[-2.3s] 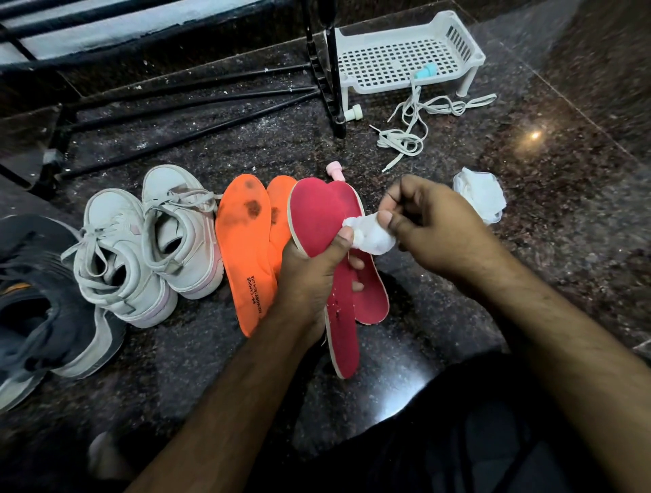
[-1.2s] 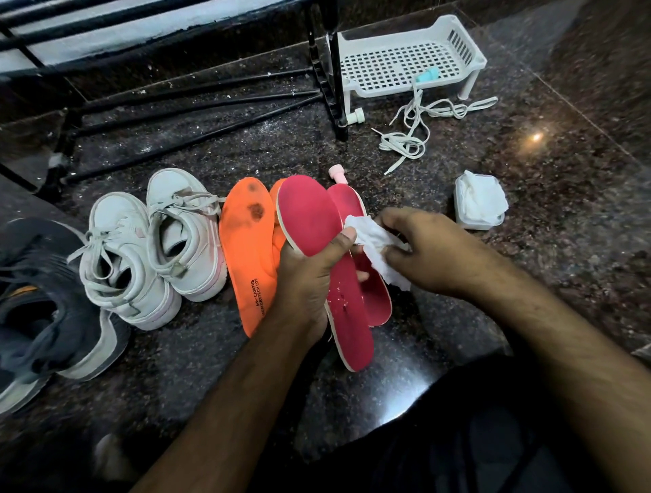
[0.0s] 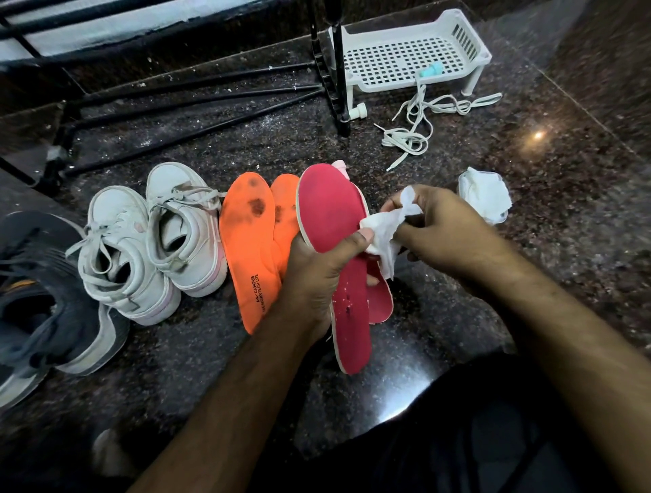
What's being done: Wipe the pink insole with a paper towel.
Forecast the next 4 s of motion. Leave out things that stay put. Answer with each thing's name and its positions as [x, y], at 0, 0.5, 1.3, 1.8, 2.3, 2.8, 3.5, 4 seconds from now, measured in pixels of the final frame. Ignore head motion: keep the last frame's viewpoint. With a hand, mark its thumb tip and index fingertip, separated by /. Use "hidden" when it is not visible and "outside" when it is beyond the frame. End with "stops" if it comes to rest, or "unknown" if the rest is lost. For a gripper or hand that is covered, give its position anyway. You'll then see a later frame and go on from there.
pink insole: [342, 267] [327, 261] [341, 273] [329, 263] [327, 262] [325, 252] [341, 269] [349, 277]
white paper towel: [386, 231] [368, 245] [382, 261] [376, 258] [377, 257] [407, 216] [382, 236] [396, 215]
left hand: [371, 236]/[362, 226] [355, 228]/[342, 222] [375, 246]/[363, 231] [362, 244]/[340, 227] [358, 239]/[331, 220] [357, 225]/[331, 217] [367, 240]/[363, 233] [348, 214]/[374, 231]
right hand: [385, 228]/[381, 221] [366, 220]/[375, 214] [358, 237]/[356, 205] [376, 253]/[394, 252] [378, 250]/[388, 254] [397, 215]/[407, 212] [371, 236]/[372, 230] [383, 218]/[385, 197]

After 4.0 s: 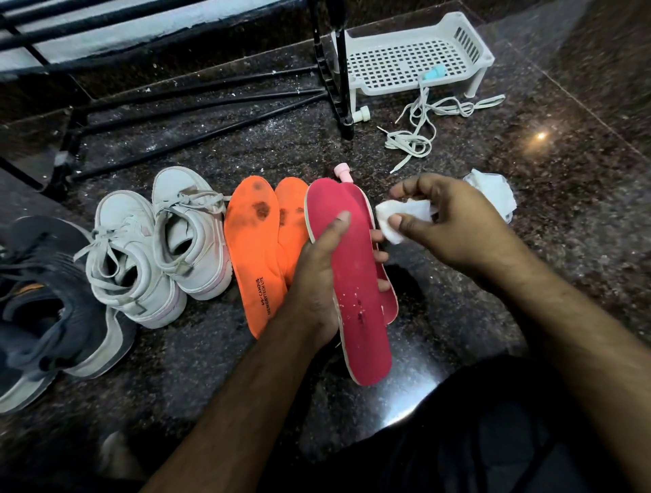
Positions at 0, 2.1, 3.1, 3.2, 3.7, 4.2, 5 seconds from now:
pink insole: [354, 280] [365, 297] [350, 296] [351, 295] [355, 303] [361, 302] [340, 295]
white paper towel: [401, 218] [374, 213] [344, 279] [350, 275] [355, 261] [356, 236] [329, 265]
left hand: [352, 217]/[378, 233] [336, 219]/[401, 250] [320, 219]/[385, 252] [323, 217]/[391, 250] [333, 223]/[385, 241] [347, 221]/[390, 232] [305, 218]/[351, 236]
right hand: [387, 220]/[389, 200] [373, 220]/[362, 214] [333, 288]/[335, 279] [341, 282]/[338, 270] [349, 265]/[344, 256] [357, 238]/[347, 233] [336, 272]/[322, 280]

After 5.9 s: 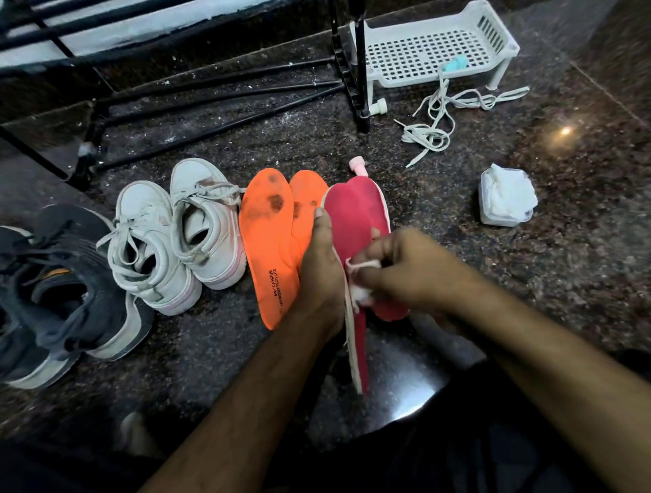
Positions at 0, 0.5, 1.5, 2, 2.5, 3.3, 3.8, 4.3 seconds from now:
pink insole: [354, 285] [350, 284] [345, 281] [358, 289] [364, 287] [342, 271] [353, 251] [344, 251]
white paper towel: [360, 278] [339, 239] [350, 276] [347, 224] [362, 208] [351, 251] [370, 219] [341, 254]
left hand: [325, 212]/[381, 235] [287, 187]/[342, 223] [322, 201]/[361, 235] [346, 215]/[392, 246] [342, 206]/[386, 220] [271, 214]/[341, 212] [347, 212]/[385, 226] [307, 204]/[307, 213]
right hand: [356, 274]/[347, 281] [343, 250]/[326, 247] [349, 276]/[335, 279] [359, 247]/[337, 234] [376, 228]/[362, 218] [360, 258]/[348, 257] [378, 223]/[370, 221] [342, 260]/[324, 256]

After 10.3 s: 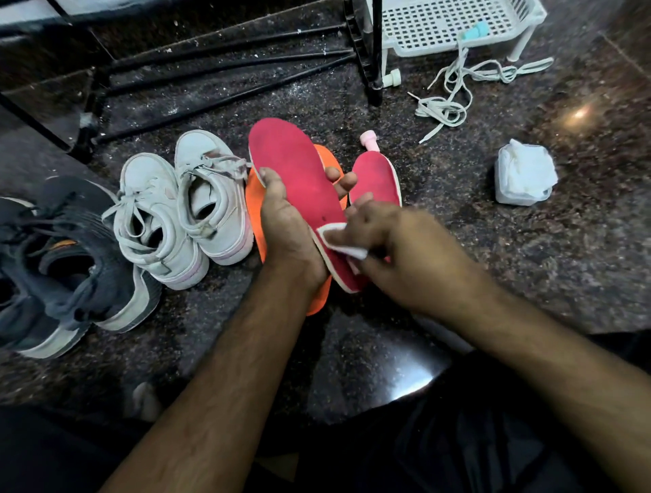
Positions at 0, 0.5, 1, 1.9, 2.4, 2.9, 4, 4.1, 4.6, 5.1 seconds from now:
pink insole: hidden hidden [343, 217] [354, 220] [352, 237] [358, 250] [371, 257] [359, 258] [356, 253] [351, 247]
white paper towel: [340, 241] [364, 197] [377, 304] [388, 193] [374, 228] [372, 250] [379, 192] [357, 225] [365, 229] [391, 235]
right hand: [351, 251]/[323, 239] [379, 212]/[357, 198] [373, 304]/[350, 300] [386, 192]/[371, 189] [374, 229]/[365, 230] [367, 247]/[354, 250] [393, 216]/[376, 200] [367, 242]/[354, 234] [369, 231]/[353, 222] [383, 238]/[388, 235]

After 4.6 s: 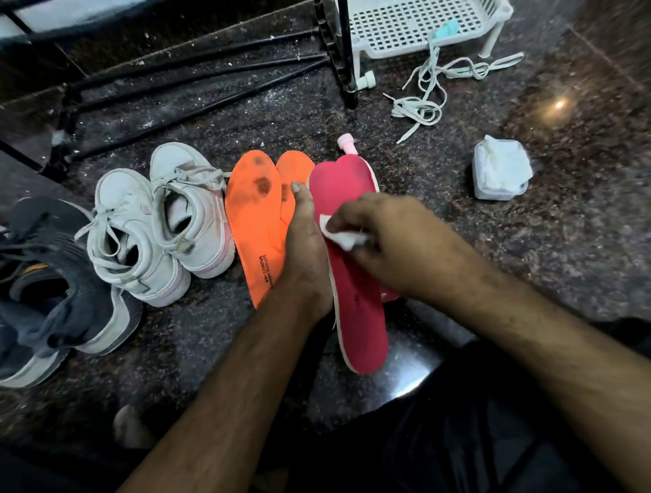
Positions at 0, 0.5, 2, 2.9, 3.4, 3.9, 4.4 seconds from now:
pink insole: [338, 258] [333, 252] [414, 215] stops
white paper towel: [343, 235] [370, 239] [423, 197] [367, 204] [376, 208] [387, 234] [376, 210]
right hand: [346, 237]/[330, 228] [362, 243]/[367, 239] [423, 201]/[440, 186] [372, 205]/[366, 216] [373, 188]/[371, 206] [373, 192]/[377, 195] [380, 209]/[377, 204]

